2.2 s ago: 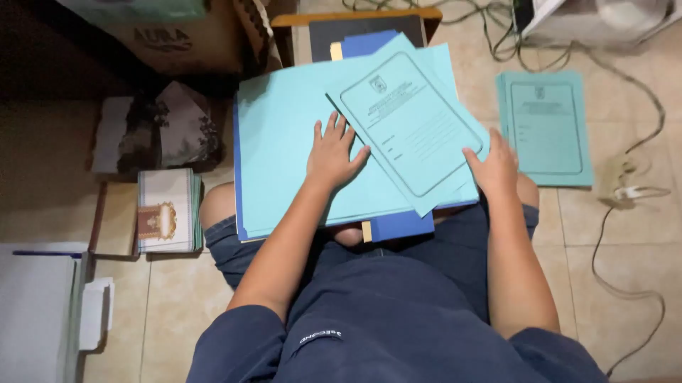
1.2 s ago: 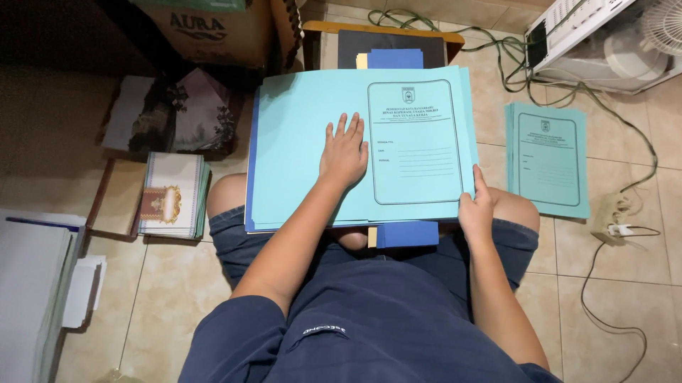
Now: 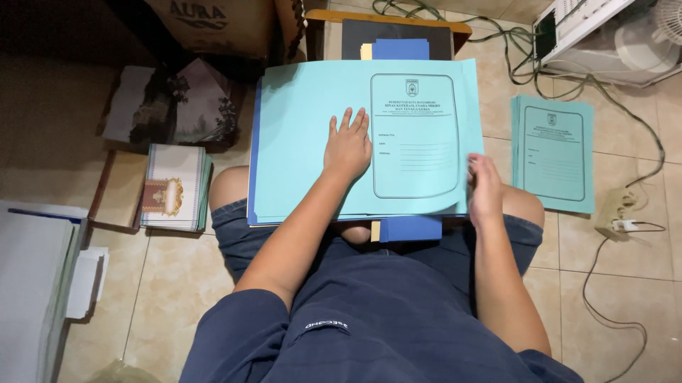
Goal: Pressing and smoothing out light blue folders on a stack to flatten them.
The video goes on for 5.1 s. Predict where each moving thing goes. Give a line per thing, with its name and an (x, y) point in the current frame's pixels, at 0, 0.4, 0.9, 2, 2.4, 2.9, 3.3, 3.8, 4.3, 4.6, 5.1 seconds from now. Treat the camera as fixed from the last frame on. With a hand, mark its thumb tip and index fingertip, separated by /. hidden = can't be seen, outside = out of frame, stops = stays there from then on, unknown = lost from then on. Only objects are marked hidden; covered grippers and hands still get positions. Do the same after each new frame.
light blue folder with printed cover: (416, 138) (402, 136) (374, 136) (363, 139) stops
left hand: (365, 137)/(367, 117) (367, 138)/(367, 119) (307, 133)/(307, 123) (370, 127)/(368, 106) (371, 125)/(368, 104) (371, 125)/(368, 104) (380, 131)/(368, 105) (383, 129)/(361, 101) (380, 127)/(362, 98) stops
right hand: (478, 159)/(467, 155) (414, 135)/(398, 125) (371, 162)/(363, 144) (406, 162)/(405, 137) (452, 188)/(456, 157) (459, 196)/(463, 168) (450, 177)/(457, 159) (432, 146)/(448, 123) (433, 128)/(448, 103) (437, 80)/(450, 57) (447, 187)/(462, 163)

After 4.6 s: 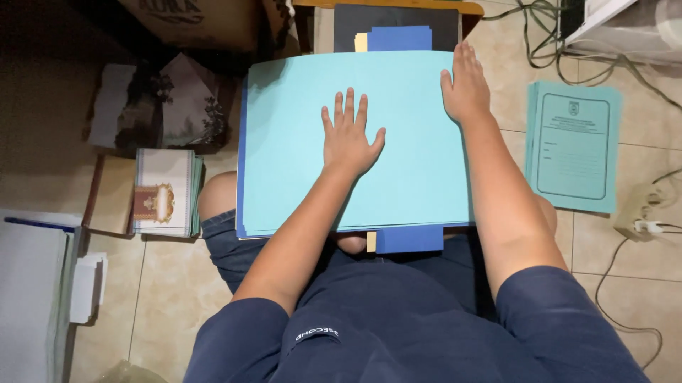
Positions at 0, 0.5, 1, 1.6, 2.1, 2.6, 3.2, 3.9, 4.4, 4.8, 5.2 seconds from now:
left hand: (380, 130)/(360, 97) (380, 129)/(360, 100) (382, 129)/(361, 98) (378, 128)/(356, 100) (380, 130)/(356, 100) (377, 134)/(354, 103) (375, 197)/(370, 164) (372, 122)/(362, 95) (356, 136)/(353, 110) (351, 134)/(346, 101) (341, 128)/(333, 101)
right hand: (447, 72)/(461, 45) (459, 191)/(475, 164) (435, 91)/(456, 64) (447, 169)/(462, 143) (440, 114)/(458, 86) (446, 99)/(466, 73) (443, 135)/(471, 113) (437, 138)/(466, 117) (388, 177)/(401, 140) (349, 93)/(352, 61) (349, 132)/(352, 99)

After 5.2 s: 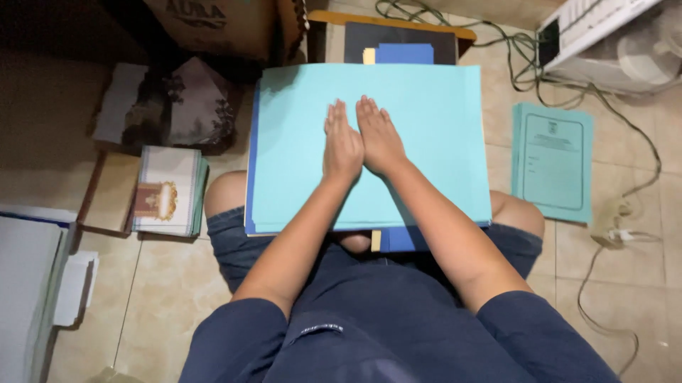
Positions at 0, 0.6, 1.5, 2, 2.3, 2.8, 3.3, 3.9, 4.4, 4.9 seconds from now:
left hand: (348, 127)/(341, 102) (349, 131)/(349, 108) (375, 144)/(368, 120) (378, 91)/(367, 65) (376, 155)/(370, 129) (383, 123)/(377, 99) (390, 114)/(380, 88) (386, 134)/(375, 110) (382, 119)/(371, 94) (375, 121)/(366, 93)
right hand: (355, 132)/(359, 102) (356, 120)/(359, 92) (455, 129)/(457, 112) (455, 133)/(460, 115) (447, 131)/(453, 115) (448, 133)/(459, 116) (444, 131)/(457, 115) (427, 149)/(448, 130) (405, 101)/(437, 84) (428, 98)/(455, 78)

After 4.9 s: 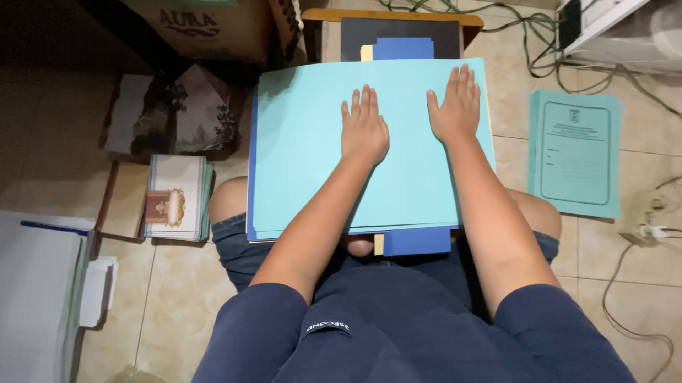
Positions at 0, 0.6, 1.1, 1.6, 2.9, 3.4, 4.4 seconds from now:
light blue folder with printed cover: (575, 153) (575, 153) (575, 153) (575, 153) (576, 150) (572, 146) (464, 126)
right hand: (432, 92)/(459, 69) (446, 151)/(471, 126) (451, 177)/(473, 150) (445, 149)/(463, 121) (536, 166)/(550, 168) (546, 154)/(547, 155) (521, 159)/(534, 149)

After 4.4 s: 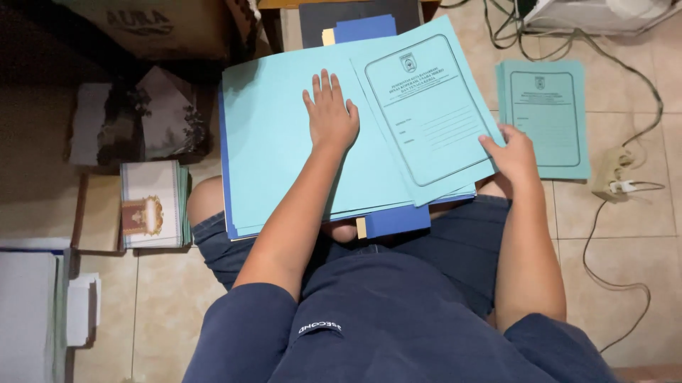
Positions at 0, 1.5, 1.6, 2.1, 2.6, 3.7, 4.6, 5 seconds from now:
light blue folder with printed cover: (426, 112) (389, 124) (388, 124) (387, 111) (346, 127) stops
left hand: (348, 103)/(330, 78) (353, 129)/(338, 101) (353, 130)/(338, 102) (338, 122)/(336, 100) (188, 108)/(230, 92) (358, 179)/(348, 149) (344, 90)/(330, 65) (345, 85)/(330, 61)
right hand: (485, 140)/(497, 130) (443, 161)/(451, 136) (441, 161)/(448, 136) (454, 124)/(439, 114) (347, 168)/(347, 131) (375, 145)/(368, 119) (429, 148)/(441, 119) (438, 166)/(453, 138)

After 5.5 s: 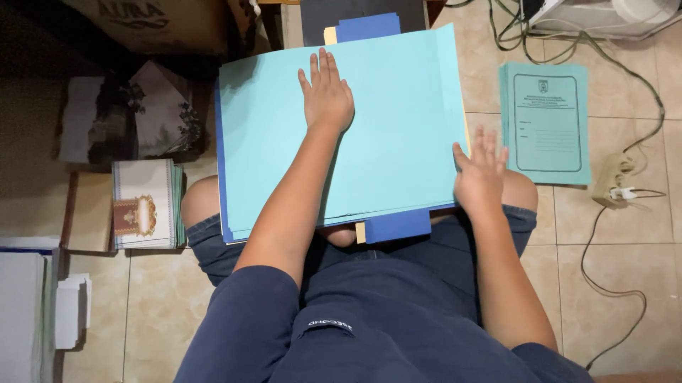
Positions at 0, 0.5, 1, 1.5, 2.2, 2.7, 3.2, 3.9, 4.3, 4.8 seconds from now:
left hand: (342, 83)/(326, 56) (358, 89)/(336, 55) (360, 91)/(337, 57) (357, 87)/(335, 56) (357, 89)/(336, 57) (354, 88)/(336, 58) (354, 87)/(336, 56) (346, 98)/(334, 69) (359, 176)/(358, 148) (345, 86)/(327, 57)
right hand: (461, 170)/(456, 145) (412, 97)/(428, 70) (409, 102)/(428, 72) (414, 111)/(433, 83) (391, 53)/(411, 25) (421, 113)/(441, 84) (410, 98)/(427, 69) (397, 93)/(428, 70) (399, 94)/(428, 74) (398, 101)/(432, 80)

